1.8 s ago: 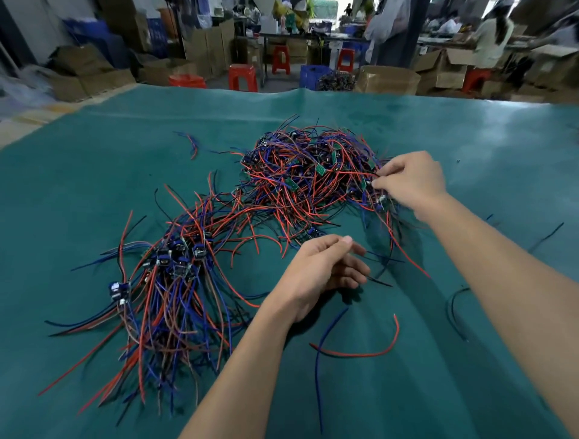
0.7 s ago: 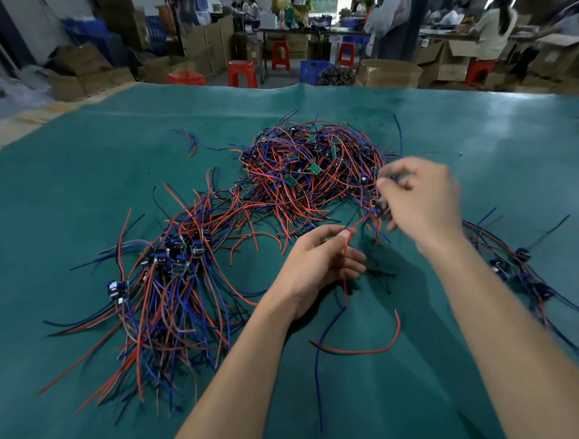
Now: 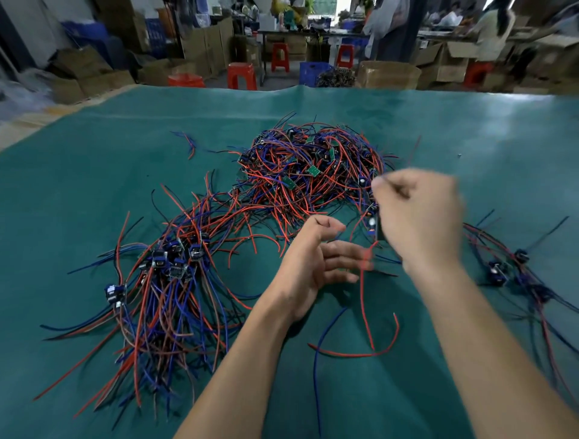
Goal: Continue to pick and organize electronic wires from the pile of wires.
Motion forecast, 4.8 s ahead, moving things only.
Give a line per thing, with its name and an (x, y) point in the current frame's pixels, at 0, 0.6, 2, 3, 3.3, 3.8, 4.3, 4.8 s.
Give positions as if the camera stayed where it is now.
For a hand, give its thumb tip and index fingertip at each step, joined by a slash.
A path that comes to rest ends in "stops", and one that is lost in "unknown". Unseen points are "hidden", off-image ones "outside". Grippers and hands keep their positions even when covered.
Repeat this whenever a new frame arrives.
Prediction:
small circuit board with wires: (373, 224) (354, 230) (368, 246) (359, 235) (361, 239) (375, 219) (529, 187) (187, 218)
left hand: (337, 233)/(344, 230) (352, 242)/(361, 249) (360, 249)/(364, 259) (348, 241)/(361, 255) (359, 246)/(366, 259) (351, 251)/(370, 269) (349, 250)/(366, 266) (336, 243)/(346, 241)
right hand: (372, 177)/(370, 190) (359, 219)/(382, 212) (362, 225)/(367, 228) (397, 208)/(393, 221) (358, 227)/(358, 232) (368, 224)/(370, 222) (528, 178)/(533, 181) (209, 172)/(227, 185)

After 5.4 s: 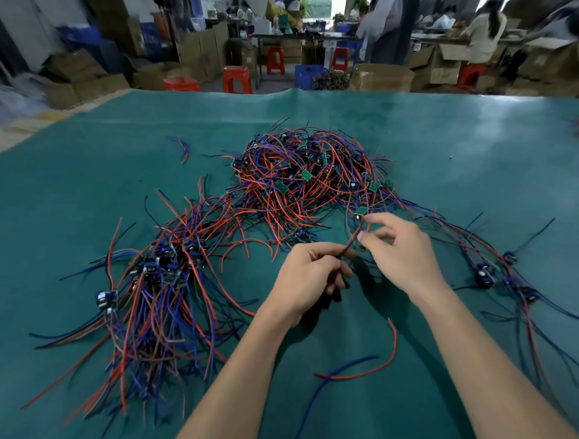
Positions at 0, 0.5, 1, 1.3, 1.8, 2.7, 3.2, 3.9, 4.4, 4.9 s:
small circuit board with wires: (360, 220) (412, 196) (343, 243) (344, 246) (354, 241) (346, 236) (372, 225) (333, 173) (221, 263) (221, 263)
left hand: (333, 268)/(357, 260) (350, 253)/(361, 262) (338, 239)/(349, 253) (338, 240)/(348, 254) (345, 247)/(360, 259) (339, 244)/(355, 252) (349, 253)/(363, 267) (348, 256)/(358, 266) (343, 259)/(355, 261) (340, 255)/(351, 255)
right hand: (358, 232)/(360, 222) (394, 203)/(398, 195) (330, 262)/(336, 246) (341, 232)/(342, 237) (357, 221)/(363, 228) (401, 208)/(396, 222) (368, 219)/(369, 224) (329, 161)/(326, 171) (339, 211)/(341, 203) (375, 210)/(379, 202)

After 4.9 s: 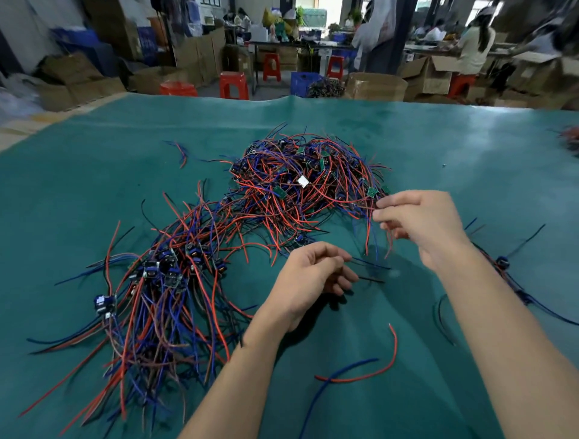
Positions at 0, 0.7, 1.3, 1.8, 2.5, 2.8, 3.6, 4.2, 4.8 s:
small circuit board with wires: (387, 217) (344, 247) (348, 246) (348, 246) (335, 236) (347, 250) (474, 204) (195, 256) (195, 256)
left hand: (338, 261)/(349, 261) (340, 257)/(348, 267) (347, 254)/(357, 273) (348, 254)/(355, 279) (335, 248)/(350, 261) (346, 257)/(359, 277) (346, 264)/(359, 282) (344, 262)/(355, 272) (343, 262)/(352, 269)
right hand: (372, 217)/(376, 208) (347, 245)/(346, 248) (355, 232)/(361, 241) (366, 235)/(369, 239) (393, 225)/(390, 232) (350, 238)/(348, 246) (479, 199)/(476, 202) (270, 180)/(279, 192) (381, 205)/(385, 200)

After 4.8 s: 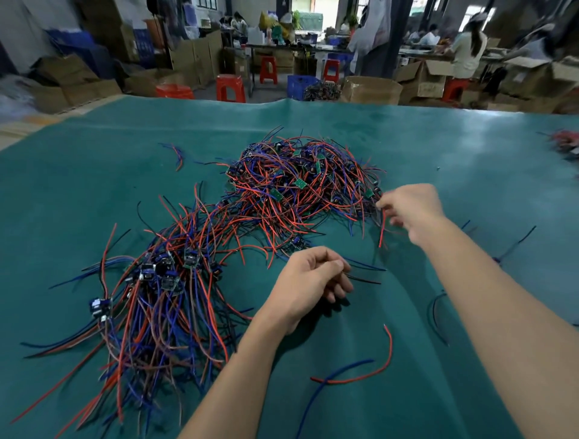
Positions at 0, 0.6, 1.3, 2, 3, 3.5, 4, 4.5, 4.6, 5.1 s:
small circuit board with wires: (380, 205) (328, 242) (350, 254) (345, 253) (436, 182) (186, 248) (193, 262) stops
small circuit board with wires: hidden hidden hidden hidden hidden hidden (364, 203) (344, 225) (328, 235) (332, 242)
left hand: (338, 264)/(347, 271) (330, 245)/(343, 265) (344, 256)/(353, 283) (339, 255)/(349, 278) (343, 262)/(357, 277) (332, 273)/(345, 276) (337, 267)/(348, 271) (329, 248)/(339, 252) (321, 239)/(337, 250) (332, 250)/(338, 259)
right hand: (376, 208)/(380, 203) (327, 279)/(328, 271) (350, 241)/(353, 246) (476, 218)/(471, 217) (439, 175)/(438, 181) (207, 180)/(231, 211) (361, 200)/(355, 203) (376, 235)/(368, 237) (356, 249)/(348, 258) (331, 265)/(330, 274)

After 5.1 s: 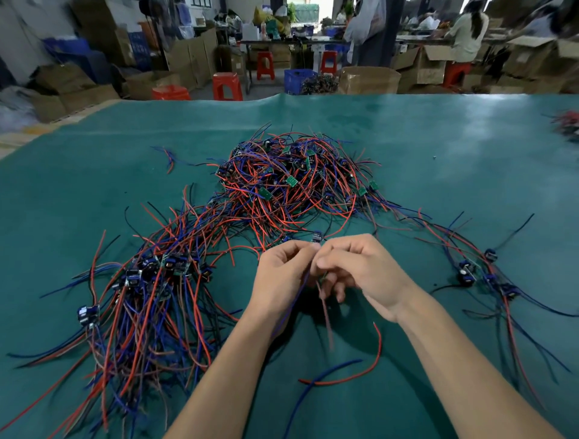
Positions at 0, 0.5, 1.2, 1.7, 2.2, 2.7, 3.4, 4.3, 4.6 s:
small circuit board with wires: (318, 240) (330, 241) (344, 251) (323, 233) (371, 216) (457, 185) hidden hidden hidden
small circuit board with wires: hidden hidden hidden hidden hidden hidden hidden (373, 203) (329, 244)
left hand: (319, 247)/(325, 256) (326, 255)/(333, 263) (334, 263)/(342, 269) (319, 247)/(324, 250) (343, 267)/(347, 271) (334, 277)/(343, 282) (327, 272)/(339, 267) (322, 255)/(334, 258) (319, 235)/(333, 258)
right hand: (317, 263)/(315, 272) (330, 235)/(330, 235) (411, 205)/(409, 211) (348, 224)/(345, 239) (364, 217)/(367, 222) (448, 188)/(453, 187) (291, 189)/(285, 188) (366, 218)/(375, 188) (328, 258)/(327, 233)

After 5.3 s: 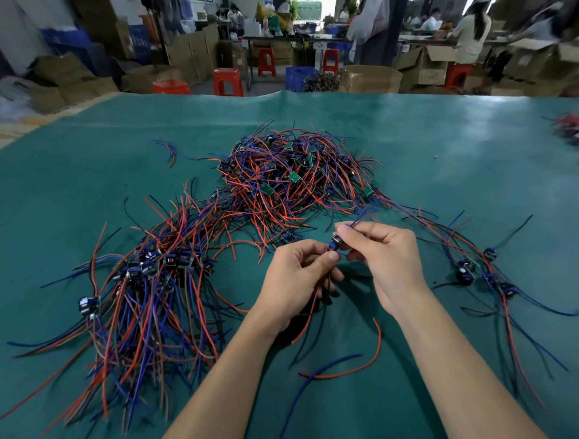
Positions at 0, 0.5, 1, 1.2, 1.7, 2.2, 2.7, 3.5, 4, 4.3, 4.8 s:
small circuit board with wires: (335, 242) (349, 254) (329, 234) (340, 233) (367, 220) (432, 212) (250, 164) hidden hidden hidden hidden
small circuit board with wires: (368, 191) (368, 191) (368, 191) (368, 191) (368, 191) (368, 191) (368, 191) (366, 188) (431, 73) (352, 211) (334, 242)
left hand: (335, 254)/(338, 262) (340, 260)/(347, 270) (324, 247)/(332, 246) (331, 249)/(341, 257) (338, 258)/(350, 263) (342, 268)/(355, 273) (325, 267)/(336, 260) (327, 265)/(339, 262) (327, 265)/(339, 262) (308, 225)/(334, 248) (332, 253)/(341, 257)
right hand: (337, 228)/(336, 228) (398, 210)/(394, 221) (348, 223)/(344, 235) (328, 240)/(329, 237) (354, 222)/(355, 225) (419, 210)/(427, 214) (240, 164)/(245, 186) (375, 199)/(361, 192) (428, 63)/(436, 35) (364, 218)/(348, 200) (335, 239)/(329, 231)

